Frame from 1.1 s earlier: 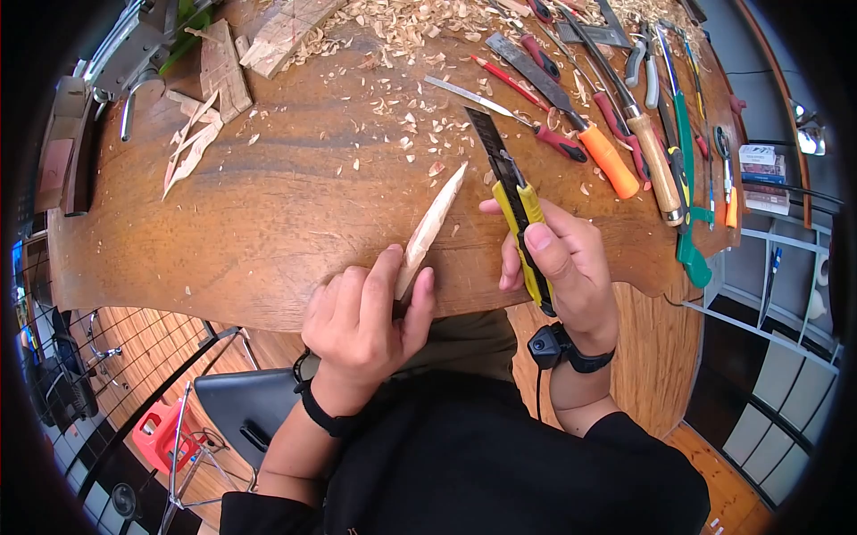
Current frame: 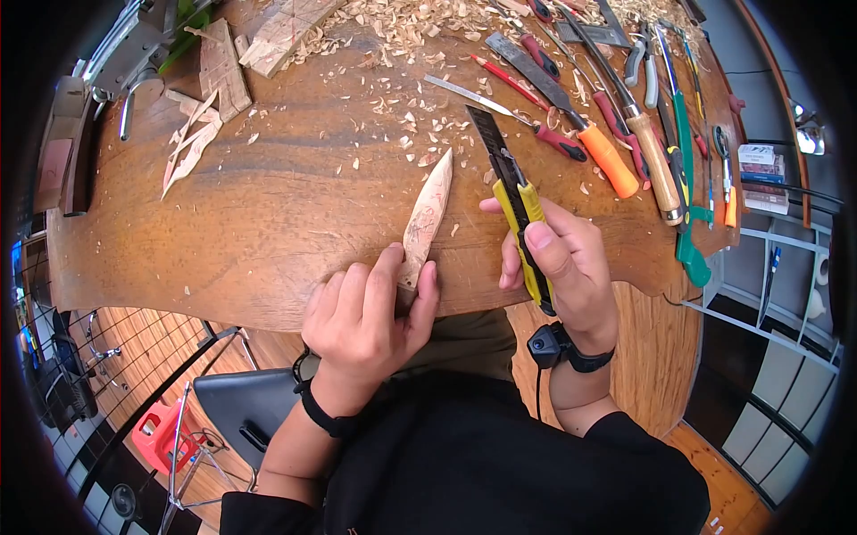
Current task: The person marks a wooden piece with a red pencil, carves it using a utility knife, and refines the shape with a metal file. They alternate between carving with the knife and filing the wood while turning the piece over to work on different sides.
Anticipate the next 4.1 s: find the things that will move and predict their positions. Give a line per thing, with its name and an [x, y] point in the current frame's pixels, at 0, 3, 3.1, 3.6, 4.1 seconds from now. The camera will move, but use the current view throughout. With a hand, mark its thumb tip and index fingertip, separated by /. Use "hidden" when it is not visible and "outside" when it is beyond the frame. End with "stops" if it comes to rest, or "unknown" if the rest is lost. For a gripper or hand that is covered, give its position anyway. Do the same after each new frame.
right hand: [531, 222]/[487, 203] [538, 218]/[500, 222] stops

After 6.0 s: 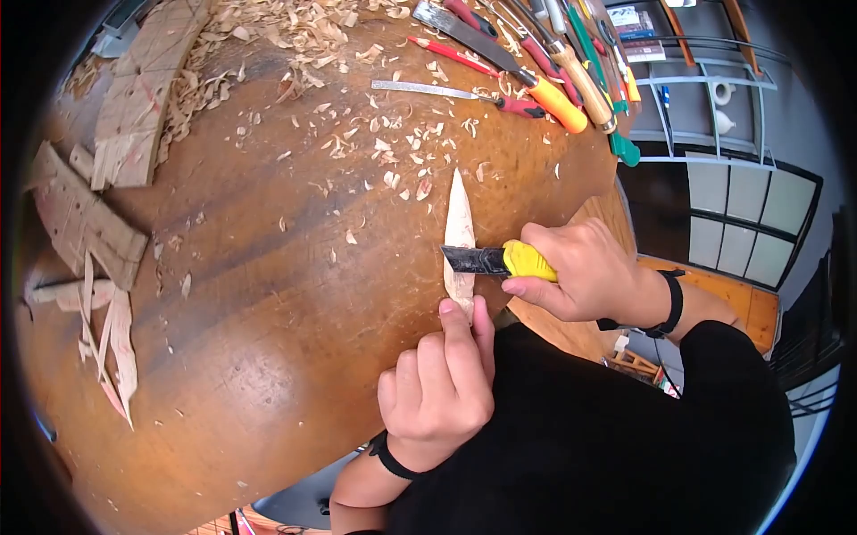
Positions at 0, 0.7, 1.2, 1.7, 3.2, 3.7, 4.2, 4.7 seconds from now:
pointed carved wooden piece: [459, 241] [450, 245] [453, 265] [435, 271] [445, 270] stops
yellow utility knife: [533, 262] [516, 271] [509, 155] [514, 225] [525, 287] stops
left hand: [468, 301]/[441, 306] [468, 300]/[444, 311] [462, 311]/[447, 322] [466, 316]/[437, 311] [457, 303]/[416, 277] [450, 298]/[416, 277] [454, 301]/[421, 275] [456, 293]/[417, 272]
right hand: [501, 295]/[536, 261] [482, 301]/[529, 268] [476, 187]/[516, 175] [497, 260]/[527, 222] [518, 327]/[548, 280] stops

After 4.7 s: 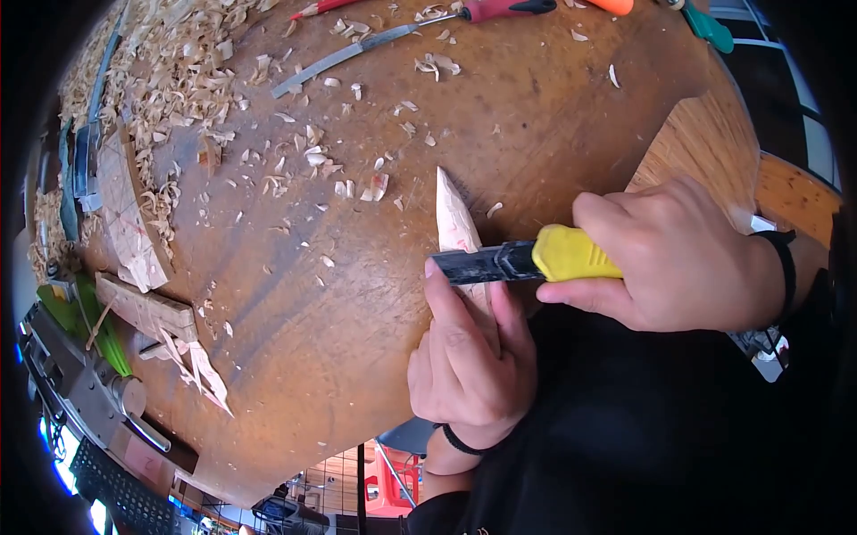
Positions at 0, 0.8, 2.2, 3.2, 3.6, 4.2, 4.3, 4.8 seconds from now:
pointed carved wooden piece: [461, 246] [489, 253] [492, 259] [490, 260] [496, 263] [498, 265] [501, 264] [508, 272]
yellow utility knife: [583, 254] [599, 238] [577, 208] [601, 239] [603, 239] [598, 243] [603, 241] [612, 264]
left hand: [487, 274]/[421, 268] [512, 275]/[448, 270] [512, 274]/[450, 265] [512, 275]/[446, 262] [507, 280]/[456, 258] [509, 276]/[457, 254] [510, 277]/[462, 253] [520, 276]/[465, 257]
right hand: [565, 305]/[615, 245] [578, 286]/[619, 226] [554, 252]/[602, 207] [572, 278]/[624, 237] [571, 273]/[622, 231] [564, 286]/[620, 245] [570, 279]/[624, 239] [574, 295]/[626, 256]

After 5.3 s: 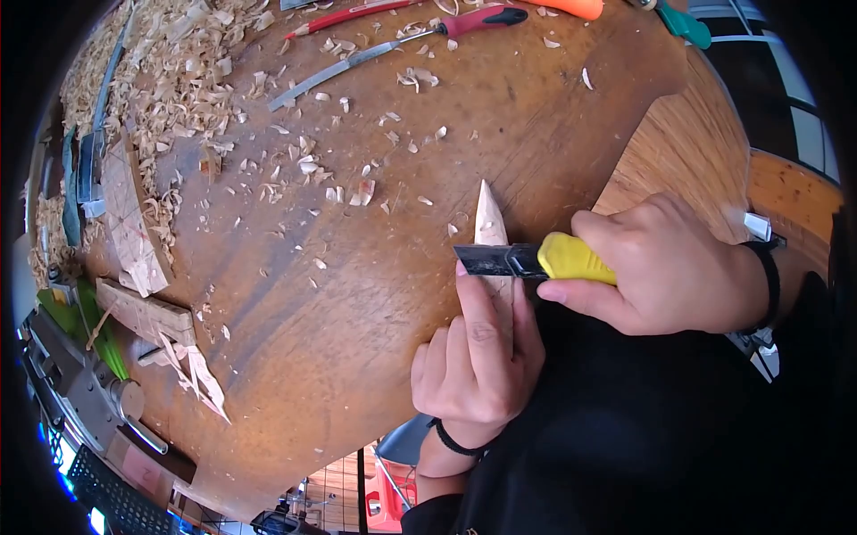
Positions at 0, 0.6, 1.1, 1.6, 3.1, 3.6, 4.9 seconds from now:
pointed carved wooden piece: [494, 270] [488, 269] [488, 268] [484, 269] [481, 267] [467, 283] [440, 298]
yellow utility knife: [584, 261] [585, 250] [592, 264] [584, 260] [575, 235] [581, 210] [406, 123]
left hand: [501, 283]/[455, 264] [501, 273]/[446, 257] [503, 276]/[446, 258] [502, 276]/[444, 261] [496, 275]/[446, 259] [488, 292]/[426, 292] [470, 309]/[404, 312]
right hand: [549, 298]/[603, 259] [549, 283]/[603, 248] [562, 305]/[613, 259] [553, 301]/[604, 255] [543, 268]/[590, 233] [545, 251]/[580, 219] [443, 227]/[428, 250]

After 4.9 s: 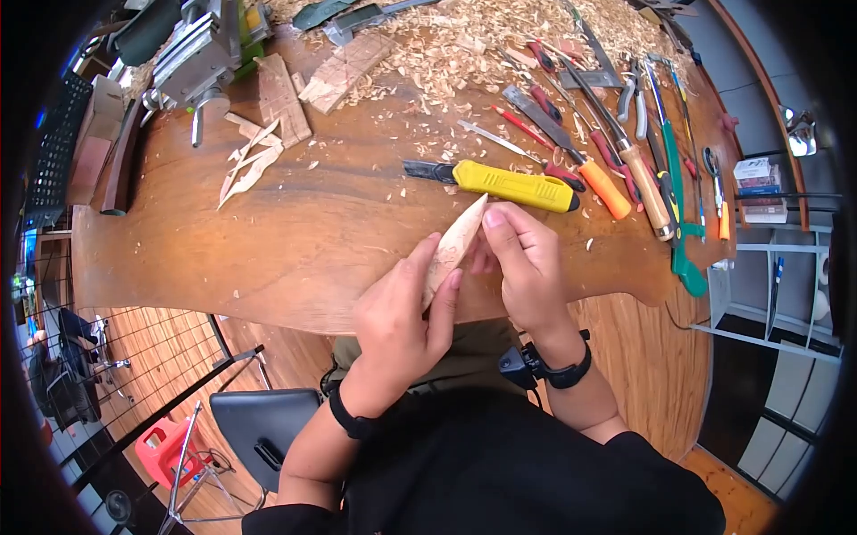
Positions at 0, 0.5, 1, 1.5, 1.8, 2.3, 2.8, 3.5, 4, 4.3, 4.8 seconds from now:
pointed carved wooden piece: [453, 247] [464, 247] [463, 245] [479, 207] [488, 187] [445, 56] outside outside outside outside outside
red pencil: [525, 130] [525, 130] [525, 130] [525, 130] [525, 130] [526, 134] hidden outside outside outside outside
left hand: [453, 275]/[436, 234] [458, 275]/[447, 234] [453, 273]/[448, 227] [440, 251]/[461, 191] [439, 228]/[465, 158] [449, 87]/[437, 75] outside outside outside outside outside
right hand: [490, 212]/[466, 227] [503, 208]/[475, 238] [495, 222]/[480, 238] [505, 198]/[479, 208] [508, 177]/[491, 193] [521, 127]/[535, 132] unknown

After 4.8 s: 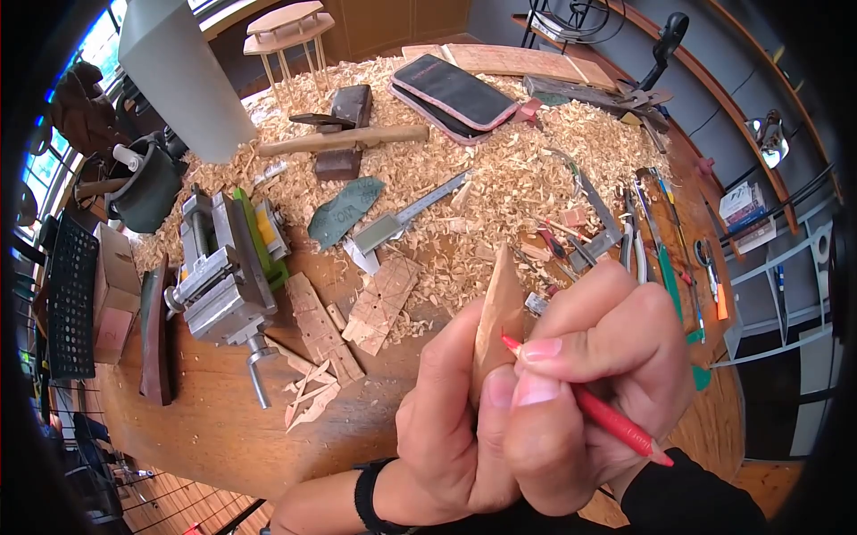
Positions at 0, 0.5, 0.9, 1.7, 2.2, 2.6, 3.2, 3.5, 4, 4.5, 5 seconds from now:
pointed carved wooden piece: [498, 334] [498, 340] [498, 341] [501, 344] [492, 344] [494, 341] [486, 356] [495, 333] [491, 330] [492, 327] [494, 320]
red pencil: [585, 401] [583, 407] [590, 412] [592, 412] [588, 415] [591, 408] [587, 410] [633, 415] [676, 323] [637, 320] [623, 321]
left hand: [508, 382]/[481, 297] [527, 386]/[494, 297] [511, 393]/[497, 305] [496, 400]/[474, 311] [502, 394]/[491, 310] [501, 398]/[495, 322] [470, 427]/[464, 330] [496, 368]/[489, 295] [485, 376]/[498, 308] [501, 366]/[479, 284] [503, 348]/[484, 277]
right hand: [509, 388]/[534, 362] [494, 402]/[530, 371] [510, 400]/[551, 369] [525, 393]/[566, 363] [506, 419]/[549, 379] [508, 391]/[550, 356] [520, 363]/[553, 331] [565, 408]/[598, 377] [640, 336]/[612, 260] [534, 327]/[547, 276] [516, 331]/[541, 298]

